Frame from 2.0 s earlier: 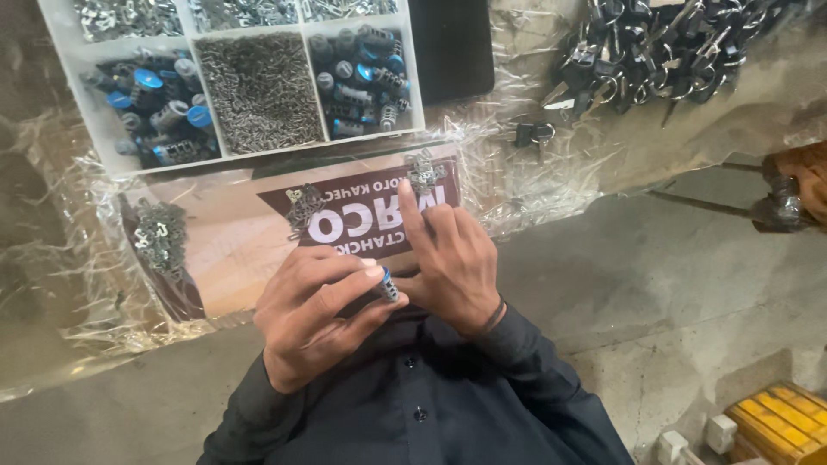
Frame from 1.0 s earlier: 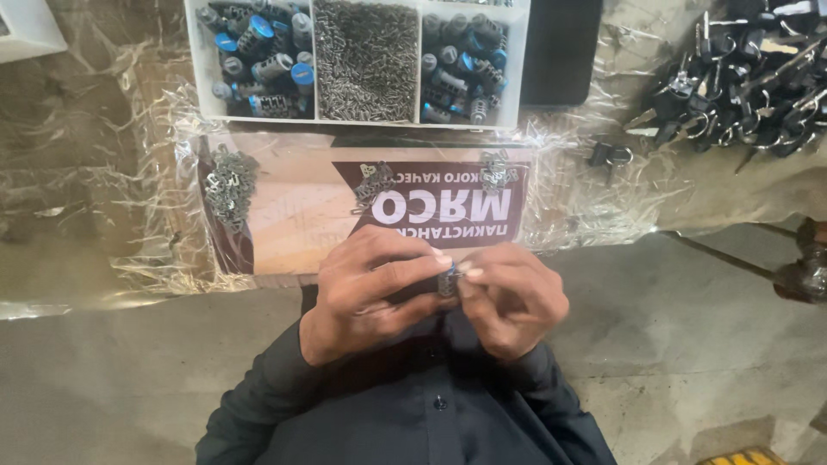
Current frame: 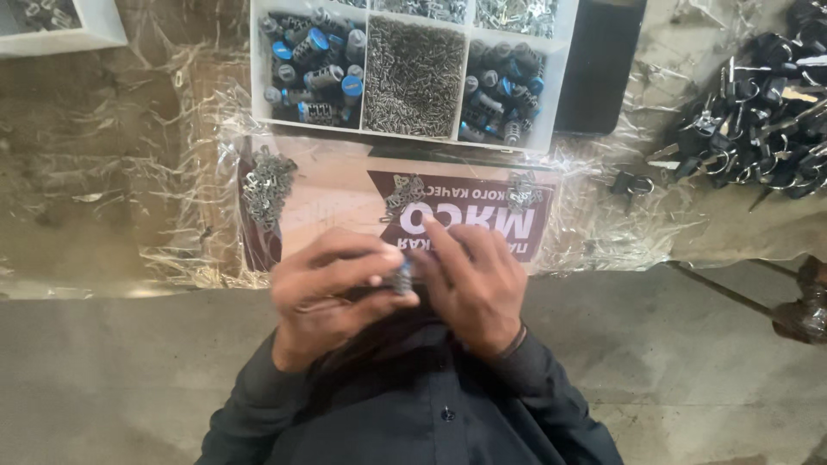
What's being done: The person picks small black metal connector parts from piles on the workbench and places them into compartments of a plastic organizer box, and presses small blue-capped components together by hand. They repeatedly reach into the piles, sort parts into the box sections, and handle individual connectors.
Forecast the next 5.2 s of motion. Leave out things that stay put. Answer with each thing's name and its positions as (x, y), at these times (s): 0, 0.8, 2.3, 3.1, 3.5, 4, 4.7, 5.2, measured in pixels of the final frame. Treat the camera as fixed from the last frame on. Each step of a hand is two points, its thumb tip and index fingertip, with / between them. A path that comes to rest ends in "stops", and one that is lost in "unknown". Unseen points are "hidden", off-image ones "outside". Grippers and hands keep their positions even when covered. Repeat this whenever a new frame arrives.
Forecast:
blue-capped lock cylinder: (403, 275) (412, 283) (454, 303) (465, 304) (461, 303) (469, 310) (467, 304) (457, 299)
left hand: (407, 299)/(392, 256) (415, 303)/(403, 263) (449, 319)/(452, 283) (464, 326)/(465, 283) (459, 326)/(459, 283) (464, 331)/(468, 287) (461, 321)/(470, 292) (452, 320)/(455, 280)
right hand: (417, 252)/(432, 218) (425, 278)/(460, 218) (461, 306)/(467, 300) (466, 267)/(503, 236) (465, 286)/(484, 247) (509, 299)/(507, 293) (473, 324)/(482, 296) (464, 279)/(511, 235)

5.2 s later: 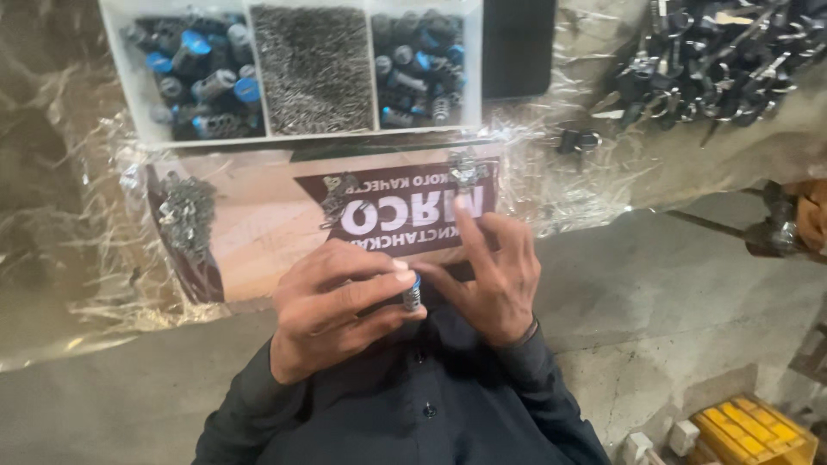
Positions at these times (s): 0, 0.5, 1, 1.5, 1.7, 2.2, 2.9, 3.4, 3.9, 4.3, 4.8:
blue-capped lock cylinder: (412, 292) (425, 299) (422, 299) (352, 297) (341, 296) (391, 297) (306, 278) (360, 288) (383, 303) (388, 299) (324, 291)
left hand: (413, 313)/(404, 274) (427, 318)/(419, 280) (424, 308)/(416, 278) (368, 317)/(339, 278) (363, 316)/(329, 281) (401, 318)/(379, 280) (329, 295)/(286, 264) (375, 304)/(345, 270) (393, 319)/(371, 284) (390, 310)/(377, 279) (344, 310)/(306, 275)
right hand: (427, 265)/(464, 212) (453, 299)/(471, 301) (445, 296)/(438, 294) (375, 251)/(382, 209) (384, 275)/(382, 230) (454, 271)/(454, 266) (336, 269)/(336, 218) (415, 284)/(417, 282) (398, 303)/(402, 301) (411, 303)/(406, 280) (363, 280)/(359, 244)

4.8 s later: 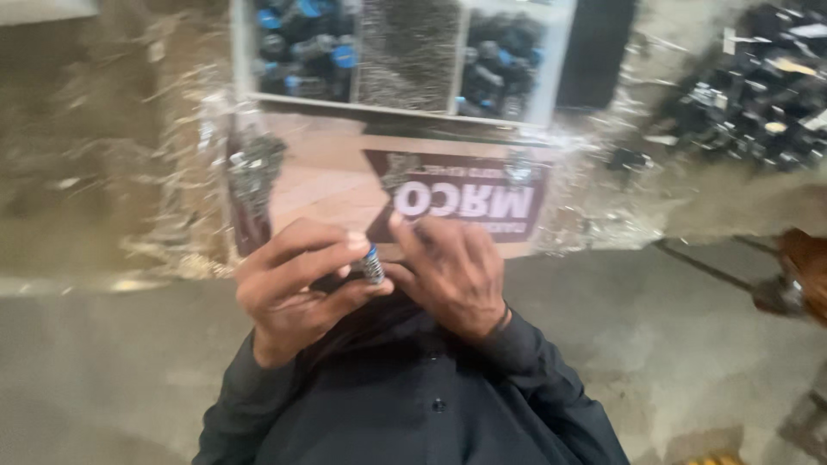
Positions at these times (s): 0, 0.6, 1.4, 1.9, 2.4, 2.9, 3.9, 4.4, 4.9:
blue-capped lock cylinder: (372, 265) (437, 283) (440, 273) (470, 252) (481, 241) (462, 242) (434, 248) (463, 250) hidden
black-headed key with ring: (628, 159) (628, 159) (628, 159) (628, 159) (536, 248) (521, 247) (474, 252) (491, 262) hidden
left hand: (386, 287)/(359, 246) (438, 302)/(431, 259) (434, 292)/(430, 254) (449, 262)/(468, 244) (467, 244)/(477, 229) (452, 246)/(459, 228) (425, 256)/(432, 231) (373, 234)/(368, 219) (365, 267)/(363, 249)
right hand: (398, 266)/(403, 229) (452, 288)/(469, 286) (468, 289)/(494, 244) (573, 205)/(599, 184) (539, 253)/(554, 238) (514, 255)/(528, 242) (467, 258)/(473, 242) (490, 264)/(489, 250) (603, 188)/(654, 106)

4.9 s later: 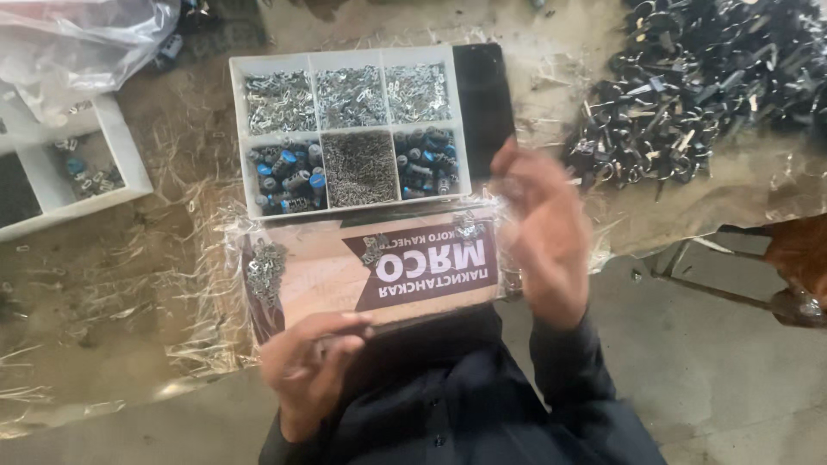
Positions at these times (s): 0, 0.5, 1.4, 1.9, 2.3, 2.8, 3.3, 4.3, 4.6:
left hand: (360, 332)/(355, 317) (424, 331)/(444, 305) (409, 338)/(397, 307) (435, 310)/(433, 286) (431, 326)/(435, 311) (400, 399)/(401, 388) (354, 270)/(355, 258) (379, 346)/(381, 339) (382, 332)/(385, 320)
right hand: (504, 227)/(517, 169) (488, 282)/(482, 266) (477, 280)/(470, 269) (483, 274)/(476, 265) (487, 299)/(481, 288) (511, 322)/(508, 311) (463, 328)/(462, 320) (456, 313)/(465, 311) (472, 338)/(469, 331)

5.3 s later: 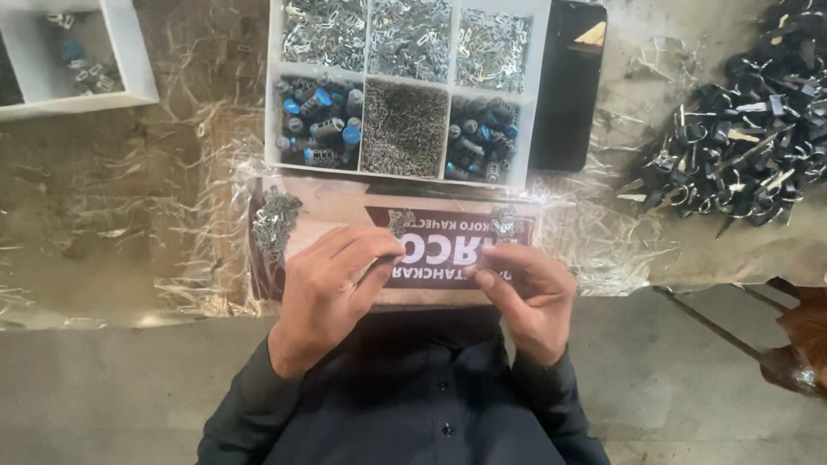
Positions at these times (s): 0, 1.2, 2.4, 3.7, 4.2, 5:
blue-capped lock cylinder: hidden hidden (442, 190) (385, 122) (398, 132) (416, 159)
left hand: (389, 264)/(395, 246) (375, 240)/(375, 214) (441, 226)/(433, 159) (387, 147)/(377, 94) (399, 153)/(388, 102) (410, 177)/(408, 139)
right hand: (484, 277)/(488, 252) (451, 261)/(462, 241) (455, 205)/(470, 184) (406, 124)/(405, 107) (418, 148)/(419, 134) (450, 186)/(443, 156)

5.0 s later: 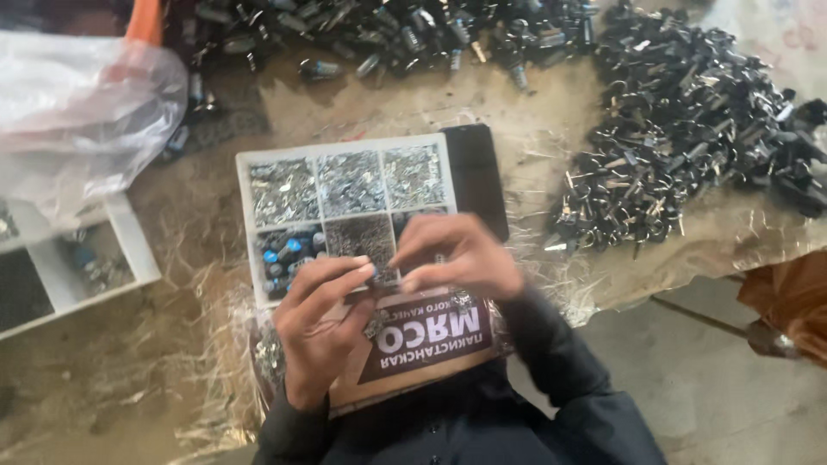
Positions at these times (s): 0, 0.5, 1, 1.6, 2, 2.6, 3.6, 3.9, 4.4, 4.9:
blue-capped lock cylinder: (375, 276) (358, 261) (356, 262) (353, 261) (356, 257) (354, 256) (346, 254) stops
black cable: hidden hidden hidden (601, 109) (611, 129) (675, 96) (649, 102) stops
left hand: (374, 289)/(365, 266) (364, 275)/(348, 248) (364, 277)/(345, 249) (363, 273)/(345, 247) (364, 270)/(347, 242) (364, 271)/(345, 243) (353, 268)/(332, 241) stops
right hand: (406, 289)/(395, 268) outside outside (593, 123)/(612, 113) (598, 66)/(604, 58) (685, 62)/(690, 42) (367, 239)/(362, 227) (365, 243)/(368, 235) (365, 251)/(363, 251) (374, 249)/(373, 253)

